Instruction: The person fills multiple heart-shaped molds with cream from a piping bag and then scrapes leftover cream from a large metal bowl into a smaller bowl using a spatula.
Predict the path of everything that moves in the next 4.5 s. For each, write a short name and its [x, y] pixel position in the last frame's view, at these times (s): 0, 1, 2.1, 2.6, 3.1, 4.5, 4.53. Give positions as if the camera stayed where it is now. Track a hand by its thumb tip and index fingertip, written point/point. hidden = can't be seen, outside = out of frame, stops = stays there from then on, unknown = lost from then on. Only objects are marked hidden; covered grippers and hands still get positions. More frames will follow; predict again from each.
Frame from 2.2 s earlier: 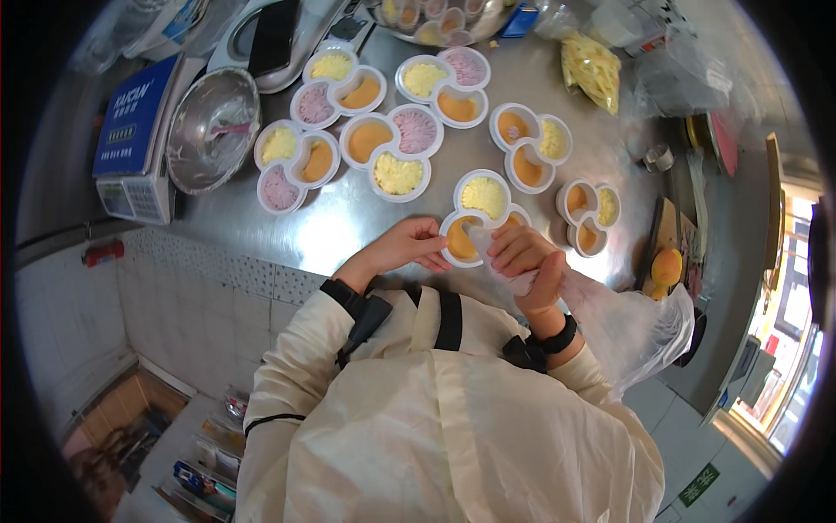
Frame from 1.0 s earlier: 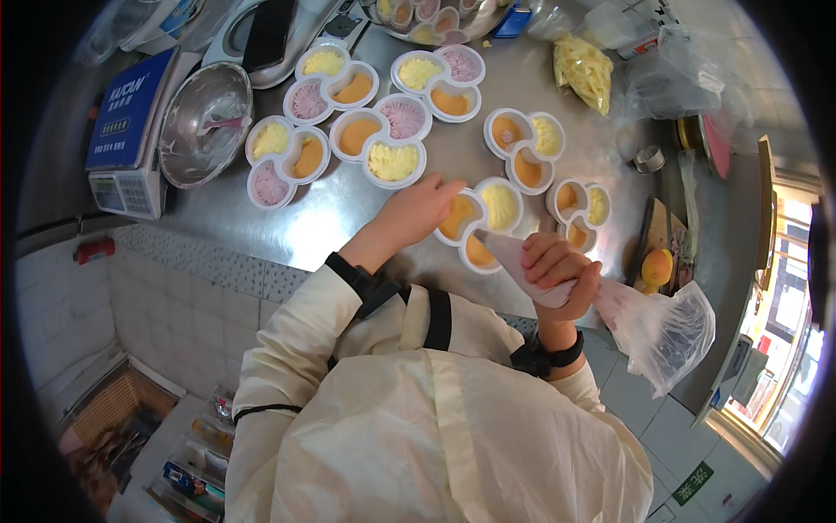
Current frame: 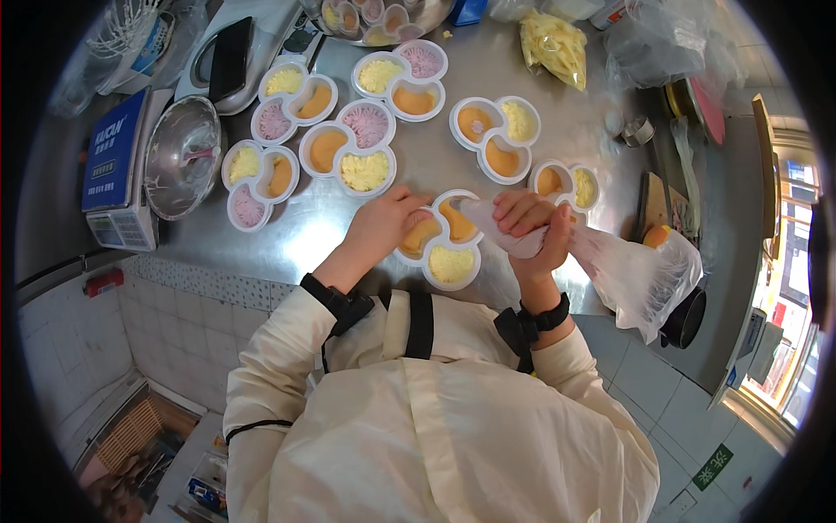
left hand: [423, 215]/[426, 196] [398, 230]/[402, 209] stops
right hand: [570, 208]/[521, 234] [557, 205]/[517, 236] [560, 213]/[519, 241] [568, 222]/[528, 252] [560, 218]/[522, 251] stops

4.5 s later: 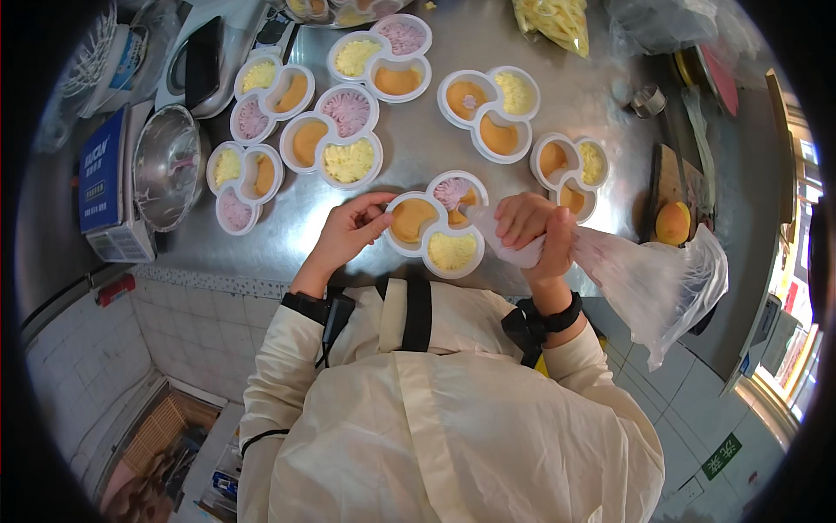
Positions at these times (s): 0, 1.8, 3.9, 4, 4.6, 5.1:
piping bag with purple cream: [572, 246] [561, 247] [574, 193] [578, 192] [560, 175] [562, 175]
right hand: [565, 209]/[520, 244] [540, 204]/[508, 241] [549, 142]/[525, 191] [554, 141]/[529, 190] [516, 137]/[509, 179] [535, 133]/[516, 181]

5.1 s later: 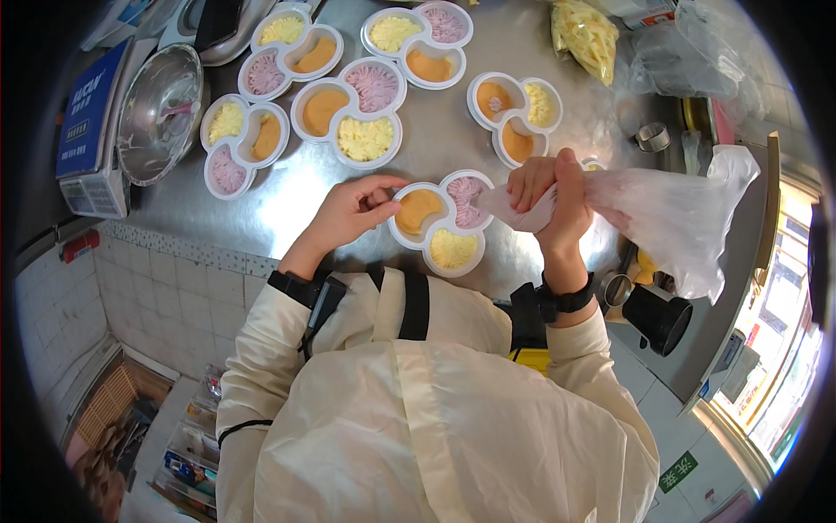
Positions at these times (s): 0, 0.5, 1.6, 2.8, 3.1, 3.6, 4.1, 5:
piping bag with purple cream: [588, 196] [581, 200] [639, 334] [622, 337] [626, 332] [656, 338] [639, 281] [632, 290]
white three-compartment mold: [444, 221] [446, 221] [491, 126] stops
white three-compartment mold: [516, 116] [516, 116] [516, 116] [424, 289] [429, 271] [459, 213] [474, 236] [463, 228]
left hand: [395, 206]/[405, 183] [397, 207]/[406, 184] [437, 146]/[428, 132] [364, 261]/[382, 225] [382, 248]/[400, 225] [415, 192]/[419, 178] [439, 221]/[430, 222] [425, 251]/[411, 233]
right hand: [570, 152]/[543, 193] [563, 153]/[534, 194] [659, 316]/[630, 321] [639, 316]/[607, 322] [641, 312]/[604, 319] [681, 359]/[673, 338] [663, 245]/[636, 262] [650, 259]/[613, 268]

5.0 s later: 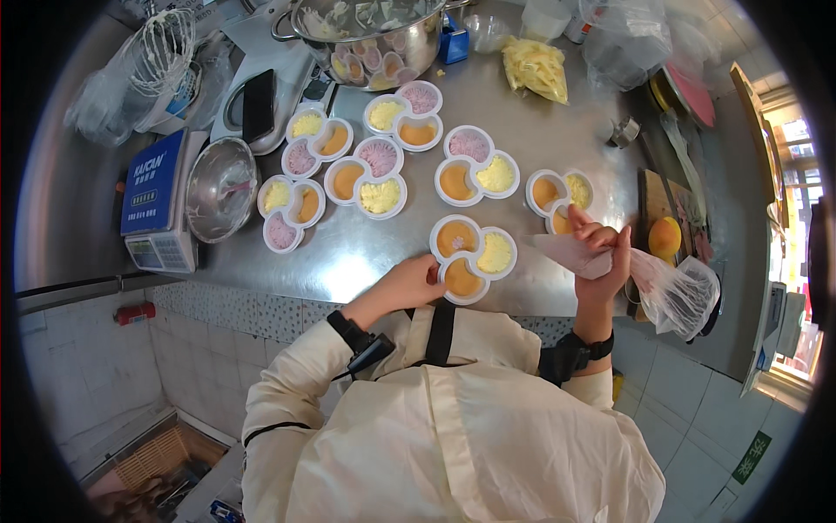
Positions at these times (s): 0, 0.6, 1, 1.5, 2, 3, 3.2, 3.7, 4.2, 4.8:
piping bag with purple cream: [622, 261] [546, 245] [540, 242] [539, 241] [540, 242] [542, 252] [546, 252] [541, 254] [553, 257] [544, 253]
white three-compartment mold: [470, 256] [448, 250] stops
left hand: [443, 282]/[431, 270] [417, 242]/[415, 217] [415, 242]/[417, 231] stops
right hand: [631, 229]/[594, 246] [539, 206]/[503, 239] [535, 206]/[501, 238] [536, 204]/[503, 240] [538, 206]/[502, 240] [533, 213]/[502, 253] [540, 212]/[507, 249] [534, 212]/[504, 248] [542, 218]/[512, 254] [536, 214]/[506, 254]

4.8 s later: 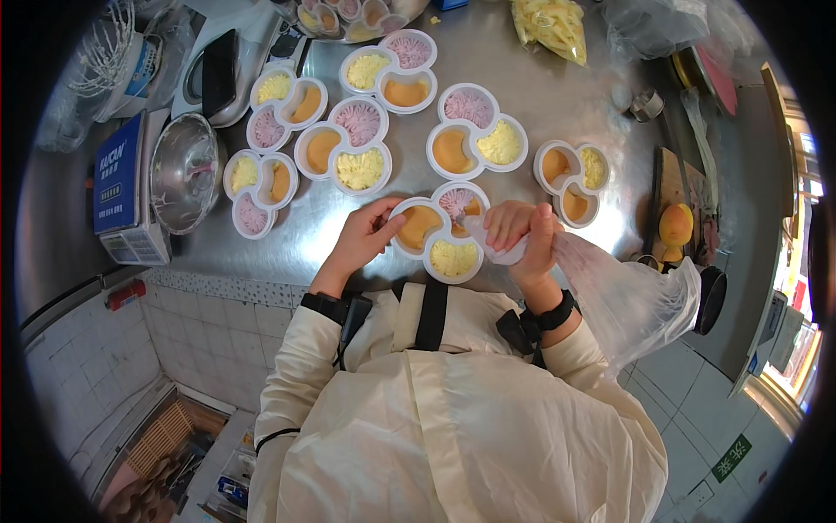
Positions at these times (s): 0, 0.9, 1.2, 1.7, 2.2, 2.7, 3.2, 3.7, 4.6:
piping bag with purple cream: [556, 248] [557, 238] [568, 237] [557, 211] [576, 198] [590, 221] [577, 223] [573, 220] [585, 222]
left hand: [405, 215]/[407, 205] [405, 215]/[407, 205] [406, 214]/[408, 205] [406, 216]/[407, 205] [414, 203]/[418, 192] [420, 234]/[407, 230] [430, 237]/[420, 233] [427, 230]/[417, 231] [427, 229]/[420, 230]
right hand: [551, 203]/[511, 244] [543, 189]/[515, 238] [560, 187]/[520, 230] [522, 163]/[507, 215] [547, 148]/[530, 197] [560, 176]/[548, 227] [551, 181]/[534, 229] [547, 178]/[531, 228] [557, 172]/[538, 225]

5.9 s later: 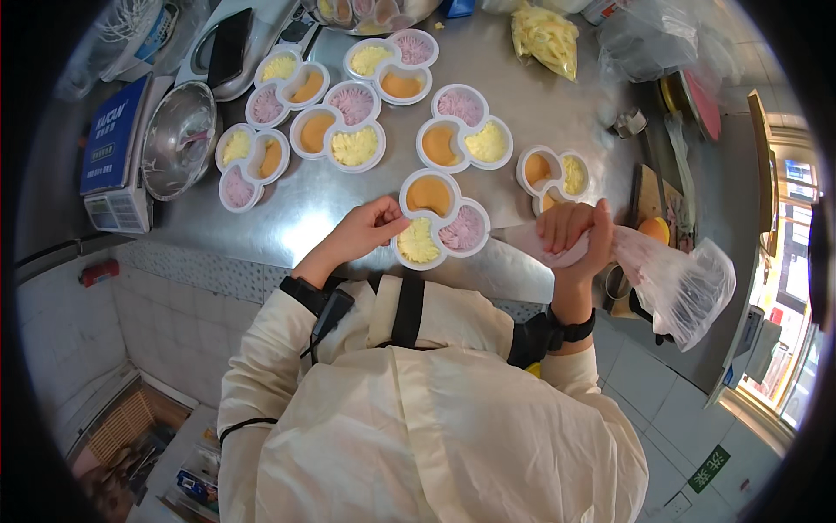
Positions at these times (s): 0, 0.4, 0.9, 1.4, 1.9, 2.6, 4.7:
piping bag with purple cream: [609, 246] [628, 232] [697, 338] [668, 430] [699, 428] [663, 248] [607, 219]
white three-compartment mold: [438, 220] [430, 220] [387, 220] [376, 217] stops
white three-compartment mold: [554, 182] [554, 182] [554, 182] [554, 182] [554, 182] [516, 215] [515, 225]
left hand: [407, 219]/[399, 222] [401, 214]/[394, 215] [352, 220]/[349, 225] [332, 209]/[328, 214] [525, 208]/[509, 209] [481, 201]/[475, 188] [478, 212]/[476, 201]
right hand: [607, 198]/[575, 240] [636, 188]/[607, 221] [728, 337]/[716, 313] [683, 454]/[690, 441] [714, 443]/[710, 434] [668, 207]/[634, 234] [606, 183]/[579, 211]

